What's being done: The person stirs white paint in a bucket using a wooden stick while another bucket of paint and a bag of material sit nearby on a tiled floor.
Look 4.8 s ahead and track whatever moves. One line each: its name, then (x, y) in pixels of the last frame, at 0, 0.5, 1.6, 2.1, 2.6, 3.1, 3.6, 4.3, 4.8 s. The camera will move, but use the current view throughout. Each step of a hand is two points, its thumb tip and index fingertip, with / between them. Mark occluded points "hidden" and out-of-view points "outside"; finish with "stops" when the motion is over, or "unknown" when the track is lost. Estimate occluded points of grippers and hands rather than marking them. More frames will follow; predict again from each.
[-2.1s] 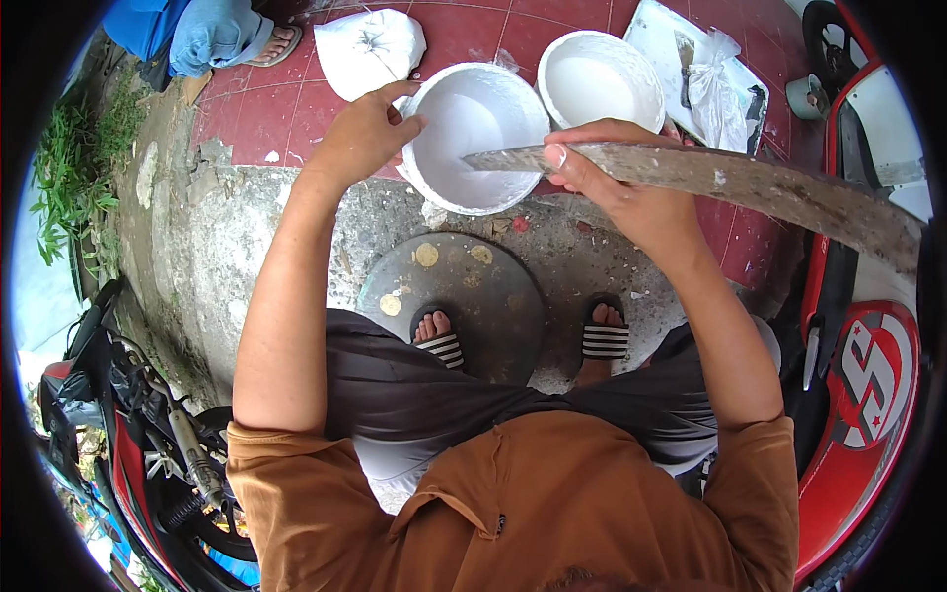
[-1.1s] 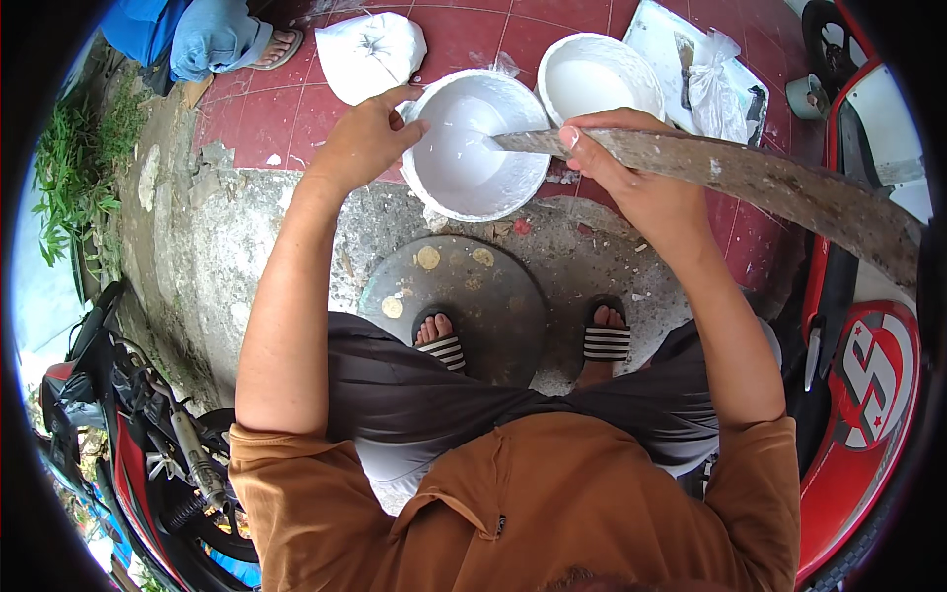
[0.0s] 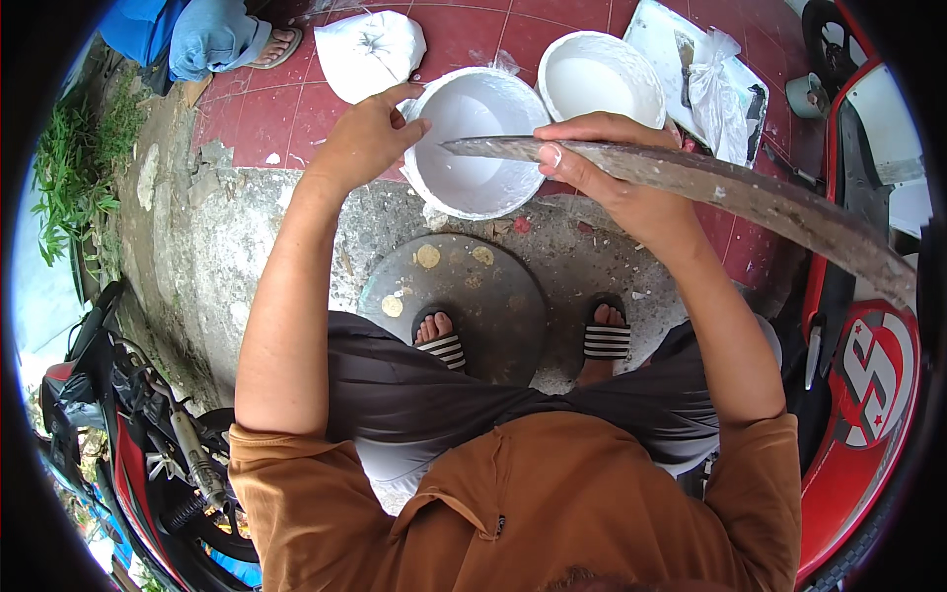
long flat wooden stick: (681, 173) (676, 178) (662, 201) (696, 185) (681, 168) (685, 147) (701, 143) (709, 156) (712, 139)
right hand: (549, 155)/(549, 135) (549, 152)/(551, 135) (541, 157)/(540, 129) (572, 143)/(573, 123) (547, 145)/(548, 139) (546, 145)/(552, 138) (556, 146)/(567, 135) (567, 124)/(577, 116) (565, 137)/(569, 131)

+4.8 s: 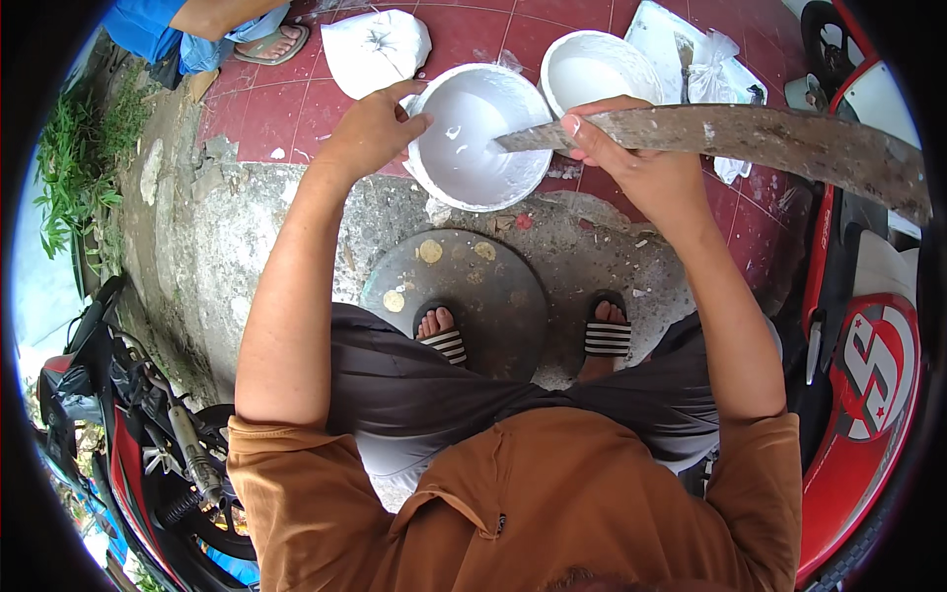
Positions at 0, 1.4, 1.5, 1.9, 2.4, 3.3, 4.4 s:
long flat wooden stick: (707, 129) (652, 58) (640, 53) (648, 55) (660, 78) (693, 39) (720, 64)
left hand: (430, 121)/(421, 92) (384, 106)/(381, 97) (386, 106)/(383, 98) (386, 107)/(386, 104) (383, 106)/(384, 102) (383, 104)/(383, 98) (376, 94)/(372, 85)
right hand: (565, 128)/(569, 124) (524, 52)/(535, 56) (519, 53)/(530, 56) (526, 47)/(534, 48) (506, 72)/(520, 71) (649, 9)/(648, 30) (687, 31)/(675, 46)

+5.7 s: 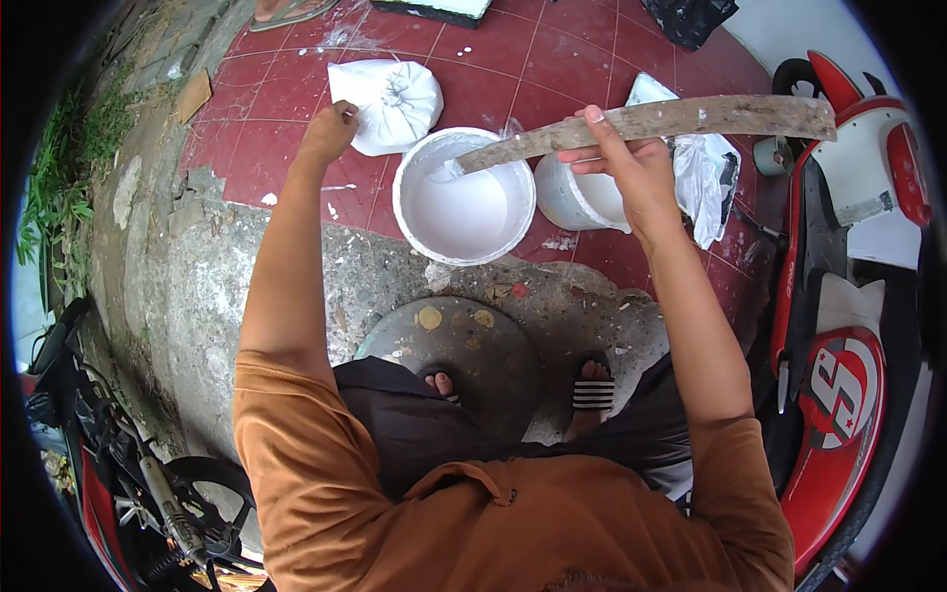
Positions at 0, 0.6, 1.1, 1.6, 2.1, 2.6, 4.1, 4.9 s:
long flat wooden stick: (633, 121) (618, 88) (670, 168) (645, 177) (661, 117) (593, 78) (574, 74) (569, 47)
left hand: (352, 121)/(351, 111) (345, 115)/(343, 110) (362, 120)/(359, 112) (363, 116)/(360, 109) (365, 114)/(375, 92) (386, 110)/(387, 90) (387, 100)/(394, 87) (389, 109)/(392, 91)
right hand: (588, 109)/(576, 125) (542, 114)/(539, 115) (622, 146)/(619, 149) (598, 156)/(598, 154) (753, 109)/(734, 115) (622, 62)/(622, 74) (619, 61)/(615, 71) (611, 28)/(607, 37)

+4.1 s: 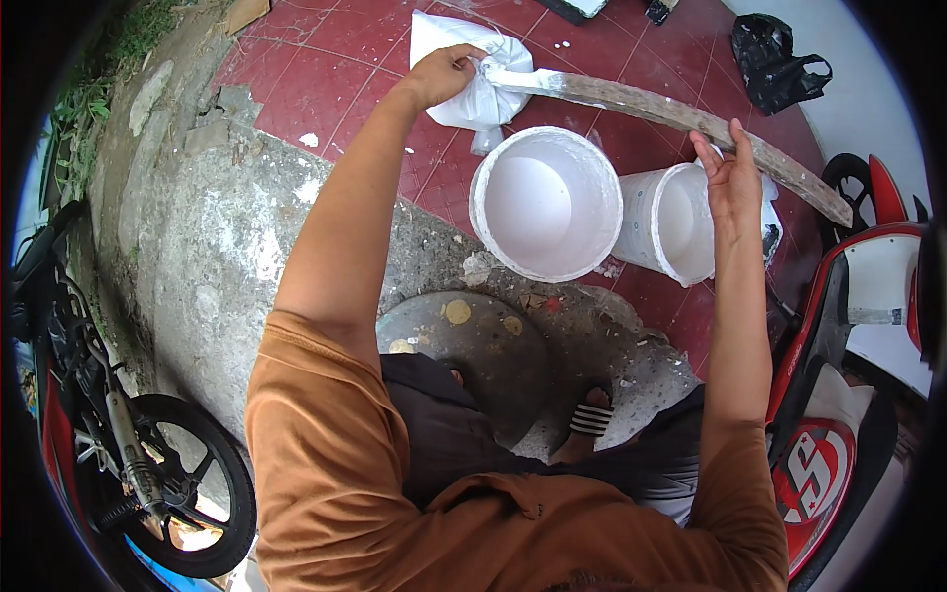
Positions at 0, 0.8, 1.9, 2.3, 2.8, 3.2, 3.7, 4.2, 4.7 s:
long flat wooden stick: (681, 115) (684, 87) (690, 90) (686, 125) (674, 119) (678, 114) (683, 119) (672, 124) (677, 131)
right hand: (730, 122)/(719, 128) (733, 88)/(722, 92) (754, 119)/(739, 118) (743, 141)/(730, 142) (727, 130)/(715, 133) (732, 126)/(717, 129) (742, 141)/(726, 140) (727, 139)/(713, 141) (737, 149)/(723, 147)

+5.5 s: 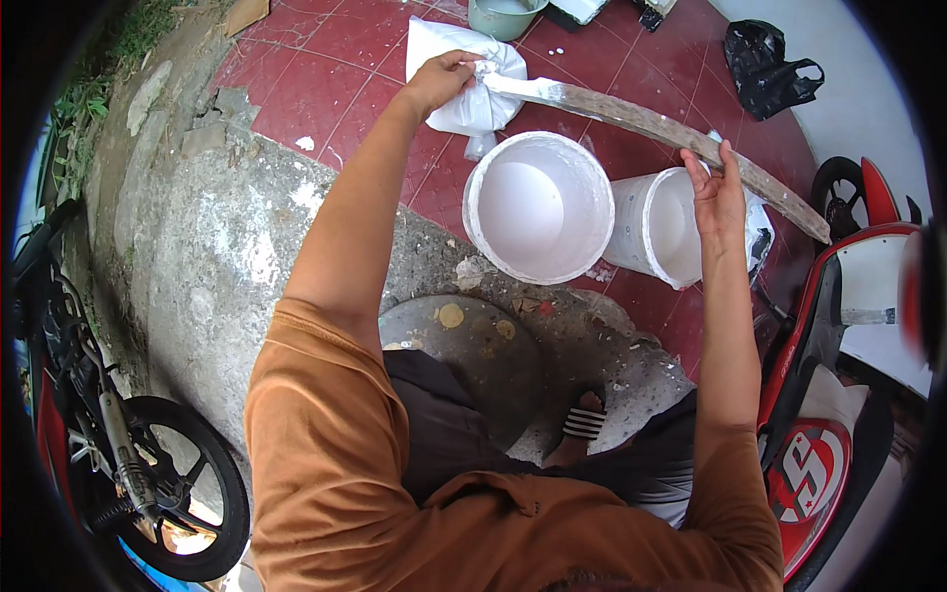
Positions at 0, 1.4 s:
right hand: (723, 142)/(709, 143) (722, 120)/(708, 121)

